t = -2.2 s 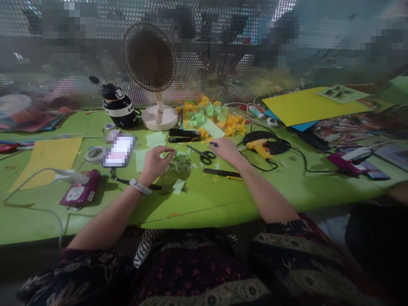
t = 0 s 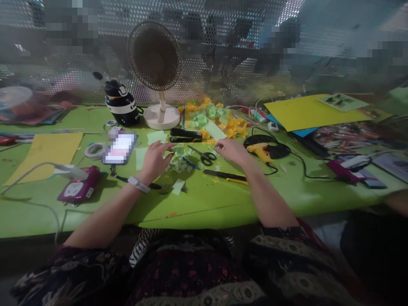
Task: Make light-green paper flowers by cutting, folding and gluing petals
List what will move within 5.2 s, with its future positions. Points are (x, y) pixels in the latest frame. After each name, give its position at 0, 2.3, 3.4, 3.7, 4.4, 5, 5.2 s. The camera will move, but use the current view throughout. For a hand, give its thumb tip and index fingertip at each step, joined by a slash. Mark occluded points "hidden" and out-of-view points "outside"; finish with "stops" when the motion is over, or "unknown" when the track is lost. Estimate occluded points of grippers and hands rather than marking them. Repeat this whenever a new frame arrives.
yellow hot glue gun: (258, 150) hidden (196, 154) stops

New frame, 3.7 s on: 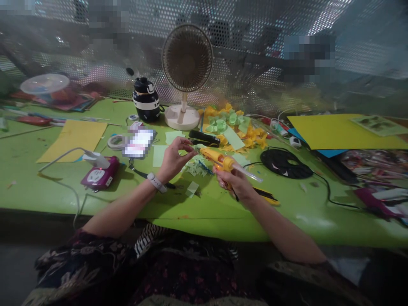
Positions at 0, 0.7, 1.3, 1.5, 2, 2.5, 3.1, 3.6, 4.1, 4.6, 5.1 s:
yellow hot glue gun: (220, 160) (221, 159) (220, 159) (220, 159) (219, 158) (219, 158) (219, 158) (218, 158) (220, 159) (249, 152) (278, 160)
right hand: (214, 171)/(218, 163) (215, 169)/(218, 165) (213, 170)/(219, 164) (213, 170)/(219, 165) (213, 170)/(221, 162) (214, 170)/(220, 163) (213, 170)/(220, 163) (212, 171)/(219, 163) (214, 170)/(221, 161) (235, 167)/(249, 146) (271, 167)/(287, 153)

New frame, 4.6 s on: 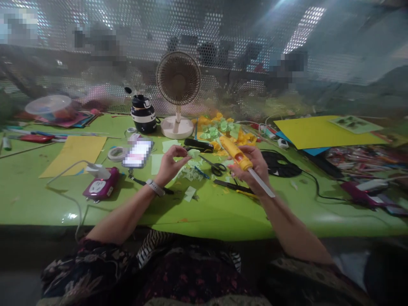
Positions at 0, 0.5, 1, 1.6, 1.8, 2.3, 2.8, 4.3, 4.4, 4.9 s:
yellow hot glue gun: (236, 154) (267, 161) (269, 166) stops
light-green paper flower: (193, 155) (194, 157) (195, 158) (194, 157) (194, 157) (195, 157) (195, 156) (199, 160) stops
left hand: (191, 157)/(185, 153) (191, 158)/(188, 150) (193, 160)/(189, 153) (190, 158)/(189, 156) (191, 158)/(190, 157) (192, 160)/(191, 160) (191, 160)/(191, 160) (197, 166)/(199, 166) stops
right hand: (226, 168)/(237, 150) (262, 168)/(275, 154) (267, 173)/(275, 167) (223, 157)/(219, 156) (222, 159)/(219, 159) (218, 160)/(215, 160) (219, 158)/(217, 159) (201, 165)/(199, 163) stops

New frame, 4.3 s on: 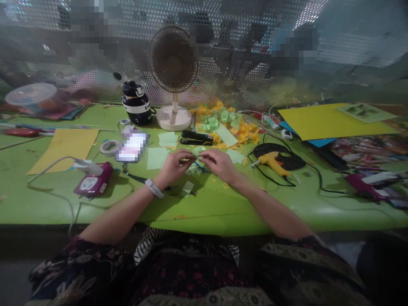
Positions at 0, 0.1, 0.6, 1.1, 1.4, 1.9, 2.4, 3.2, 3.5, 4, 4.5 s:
left hand: (195, 160)/(197, 160) (196, 161)/(197, 160) (196, 162)/(198, 161) (197, 163)/(199, 162) (197, 163)/(199, 162) (196, 162)/(199, 161) (196, 163)/(197, 162) (198, 167)/(199, 166) stops

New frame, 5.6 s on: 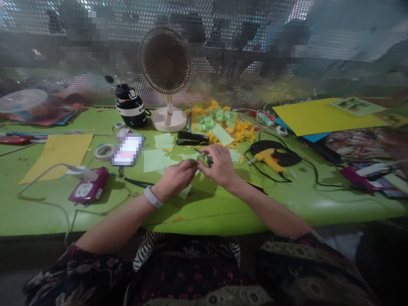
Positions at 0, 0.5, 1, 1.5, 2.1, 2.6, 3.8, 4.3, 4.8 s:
light-green paper flower: (200, 158) (199, 158) (198, 157) (198, 157) (197, 153) (199, 149) (193, 159) (198, 149) hidden
left hand: (195, 171)/(197, 168) (196, 171)/(198, 168) (194, 170)/(198, 167) (194, 170)/(198, 166) (191, 164)/(193, 160) (190, 163)/(196, 158) (185, 160)/(188, 160) stops
right hand: (200, 160)/(200, 153) (201, 160)/(197, 150) (199, 158)/(196, 151) (199, 158)/(195, 149) (203, 156)/(201, 147) (208, 151)/(205, 149) (199, 158)/(196, 158) (208, 148)/(205, 150) (220, 141)/(222, 147)

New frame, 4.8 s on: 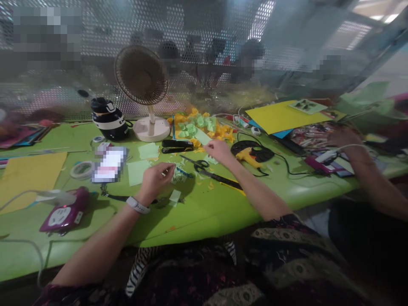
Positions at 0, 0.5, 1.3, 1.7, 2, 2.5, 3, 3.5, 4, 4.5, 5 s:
light-green paper square: (149, 150) (149, 150) (150, 149) (152, 151) (151, 152) (152, 151) (170, 151) (185, 163) (188, 165) stops
left hand: (174, 168)/(176, 168) (171, 202)/(180, 187) (155, 154)/(145, 142) (154, 155)/(154, 154) (149, 151)/(147, 153) (150, 151)/(147, 155) (169, 146)/(168, 148) (185, 163)/(184, 164) (184, 163)/(188, 163) (190, 169)/(190, 167) (189, 168)/(188, 166)
right hand: (204, 146)/(206, 151) (207, 153)/(209, 154) (197, 176)/(196, 170) (208, 165)/(206, 159) (209, 163)/(206, 157) (207, 162)/(205, 159) (201, 160)/(194, 145) (191, 168)/(186, 169) (191, 165)/(197, 169) (191, 166)/(198, 170) (192, 161)/(200, 163)

